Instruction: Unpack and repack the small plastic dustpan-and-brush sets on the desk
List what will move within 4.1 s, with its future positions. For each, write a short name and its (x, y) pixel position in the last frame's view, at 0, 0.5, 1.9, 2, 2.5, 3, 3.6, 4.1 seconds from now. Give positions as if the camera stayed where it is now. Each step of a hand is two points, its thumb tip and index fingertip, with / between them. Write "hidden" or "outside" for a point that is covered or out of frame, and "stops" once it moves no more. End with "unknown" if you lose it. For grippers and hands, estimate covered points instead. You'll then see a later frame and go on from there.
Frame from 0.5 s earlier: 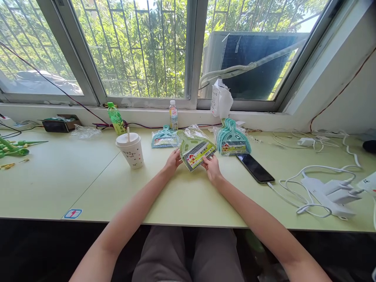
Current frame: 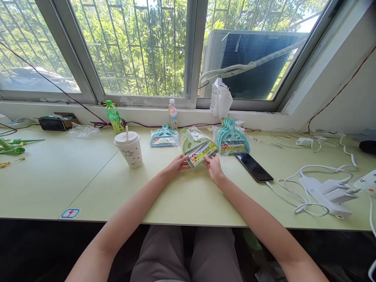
left hand: (191, 155)/(192, 156) (193, 158)/(192, 153) (191, 162)/(192, 157) (192, 162)/(192, 158) (193, 163)/(195, 160) (193, 162)/(194, 157) stops
right hand: (204, 155)/(209, 153) (202, 155)/(207, 153) (202, 158)/(204, 156) (203, 159)/(204, 155) (207, 156)/(208, 149) (210, 155)/(212, 145) (209, 153)/(208, 153) (206, 156)/(208, 158)

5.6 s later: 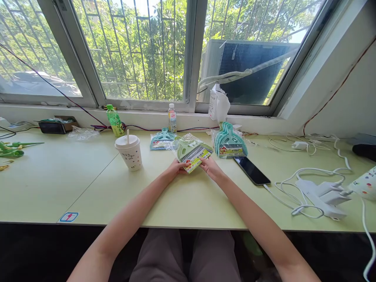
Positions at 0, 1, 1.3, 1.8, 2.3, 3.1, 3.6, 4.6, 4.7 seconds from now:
green dustpan-and-brush set in clear bag: (193, 154) (195, 151) (199, 148) (199, 152) (196, 151) (198, 148) (193, 150) (191, 154) (191, 154)
left hand: (191, 164)/(190, 160) (190, 159)/(192, 157) (194, 159)/(195, 156) (196, 163)/(192, 157) (193, 162)/(192, 157) (194, 159)/(198, 160) (187, 160)/(188, 155) (179, 152)/(185, 153) (179, 154)/(185, 153)
right hand: (198, 158)/(201, 153) (198, 159)/(202, 156) (202, 157)/(206, 154) (212, 149)/(211, 154) (204, 155)/(206, 154) (201, 158)/(204, 154) (201, 154)/(200, 157) (205, 153)/(203, 156) (206, 152)/(204, 154)

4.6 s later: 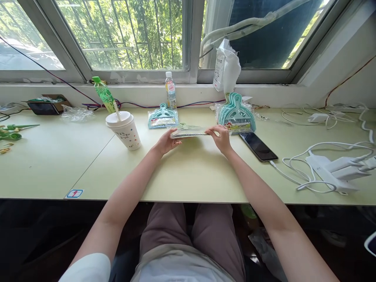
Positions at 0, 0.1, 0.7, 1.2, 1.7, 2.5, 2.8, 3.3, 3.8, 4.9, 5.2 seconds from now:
green dustpan-and-brush set in clear bag: (191, 132) (191, 131) (194, 127) (194, 132) (198, 128) (192, 130) (194, 130) (190, 128) (167, 123) (161, 120) (161, 120)
left hand: (177, 130)/(184, 130) (178, 131)/(185, 130) (186, 146)/(188, 141) (186, 134)/(191, 134) (188, 135)/(189, 135) (181, 134)/(180, 135) (185, 134)/(183, 130) unknown
right hand: (207, 129)/(205, 133) (208, 128)/(205, 131) (210, 127)/(209, 130) (209, 134)/(208, 132) (211, 134)/(213, 130) (204, 131)/(206, 130) (202, 138)/(209, 129) (200, 139)/(202, 137) (178, 133)/(180, 130) (199, 129)/(196, 124) (238, 128)/(246, 122)

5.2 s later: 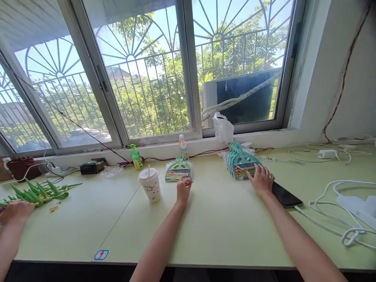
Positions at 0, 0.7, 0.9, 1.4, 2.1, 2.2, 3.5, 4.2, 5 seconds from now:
teal plastic dustpan: (244, 162) (246, 163) (246, 163) (246, 163) (231, 168) (230, 168) (235, 173) (236, 175) (208, 179)
small teal hand brush: (244, 164) (246, 165) (246, 166) (246, 165) (232, 170) (231, 170) (236, 174) (238, 176) (210, 180)
clear plastic bag: (244, 163) (245, 163) (246, 164) (246, 164) (231, 169) (231, 169) (236, 175) (237, 176) (210, 181)
colourful paper label card: (244, 172) (249, 171) (249, 170) (249, 170) (235, 176) (234, 176) (241, 180) (243, 180) (214, 186)
black smartphone: (283, 194) (283, 194) (283, 194) (283, 194) (283, 194) (283, 194) (271, 188) (276, 190) (272, 188)
left hand: (190, 184)/(193, 184) (193, 188)/(196, 187) (193, 188)/(197, 187) (195, 189)/(196, 188) (195, 190)/(197, 189) (195, 190)/(197, 189) (198, 188)/(199, 188) (199, 189)/(201, 189) (205, 185)/(203, 181)
right hand: (249, 172)/(255, 166) (234, 179)/(238, 178) (237, 180)/(237, 179) (238, 177)/(237, 179) (222, 185)/(221, 187) (222, 186)/(220, 188) (259, 188)/(264, 174) (224, 186)/(222, 183) (246, 177)/(252, 165)

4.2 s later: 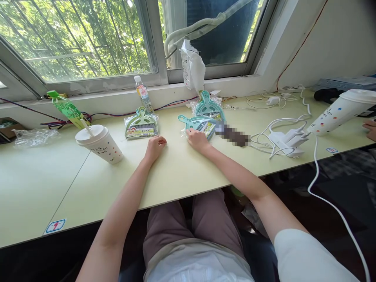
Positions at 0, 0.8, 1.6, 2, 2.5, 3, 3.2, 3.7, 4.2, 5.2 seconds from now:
teal plastic dustpan: (201, 126) (174, 133) (175, 133) (176, 134) (176, 133) (175, 134) (175, 133) (162, 126) (172, 127) (173, 133)
small teal hand brush: (203, 127) (176, 134) (177, 134) (178, 134) (178, 134) (178, 135) (177, 134) (165, 126) (175, 128) (175, 132)
clear plastic bag: (202, 127) (176, 134) (176, 134) (177, 135) (176, 135) (176, 136) (176, 135) (163, 126) (173, 128) (167, 129)
colourful paper label card: (207, 130) (181, 139) (181, 140) (182, 140) (182, 139) (182, 140) (181, 139) (172, 131) (182, 134) (185, 135)
black smartphone: (233, 135) (230, 134) (209, 162) (209, 166) (221, 161) (222, 136) (220, 132) (223, 134) stops
left hand: (165, 144)/(167, 144) (170, 140)/(169, 136) (170, 139)/(170, 135) (170, 139)/(170, 136) (170, 140)/(169, 136) (169, 140)/(169, 136) (169, 140)/(169, 136) (159, 140)/(155, 131) (167, 143)/(167, 130) (151, 131)/(154, 130)
right hand: (190, 138)/(188, 135) (211, 126)/(217, 113) (216, 174)/(219, 155) (214, 178)/(217, 162) (223, 173)/(231, 160) (222, 143)/(232, 133) (221, 138)/(229, 128) (173, 138)/(174, 143) (187, 127)/(188, 127) (180, 134)/(184, 132)

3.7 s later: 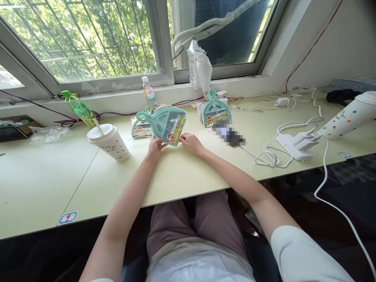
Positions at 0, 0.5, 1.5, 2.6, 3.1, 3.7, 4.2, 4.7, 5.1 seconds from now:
teal plastic dustpan: (167, 125) (177, 127) (177, 132) (195, 122) (187, 129) (164, 131) (182, 138) (180, 146) (173, 147)
small teal hand brush: (170, 125) (180, 128) (179, 132) (199, 120) (191, 127) (168, 132) (184, 132) (192, 144) (202, 145)
clear plastic bag: (169, 125) (178, 127) (172, 128) (150, 126) (137, 129) stops
colourful paper label card: (176, 130) (186, 133) (189, 135) (209, 123) (205, 126) (196, 141) hidden hidden hidden
left hand: (164, 139)/(161, 130) (172, 142)/(172, 129) (156, 130)/(159, 129) (146, 127)/(149, 131) (155, 129)/(160, 132) (149, 129)/(150, 127) (168, 134)/(170, 132) (169, 132)/(174, 131) (161, 136)/(160, 144)
right hand: (178, 138)/(179, 142) (192, 127)/(193, 127) (185, 134)/(188, 132) (205, 124)/(209, 122) (196, 129)/(200, 127) (193, 131)/(199, 117) (176, 141)/(175, 134) (189, 127)/(187, 136) (203, 133)/(204, 136)

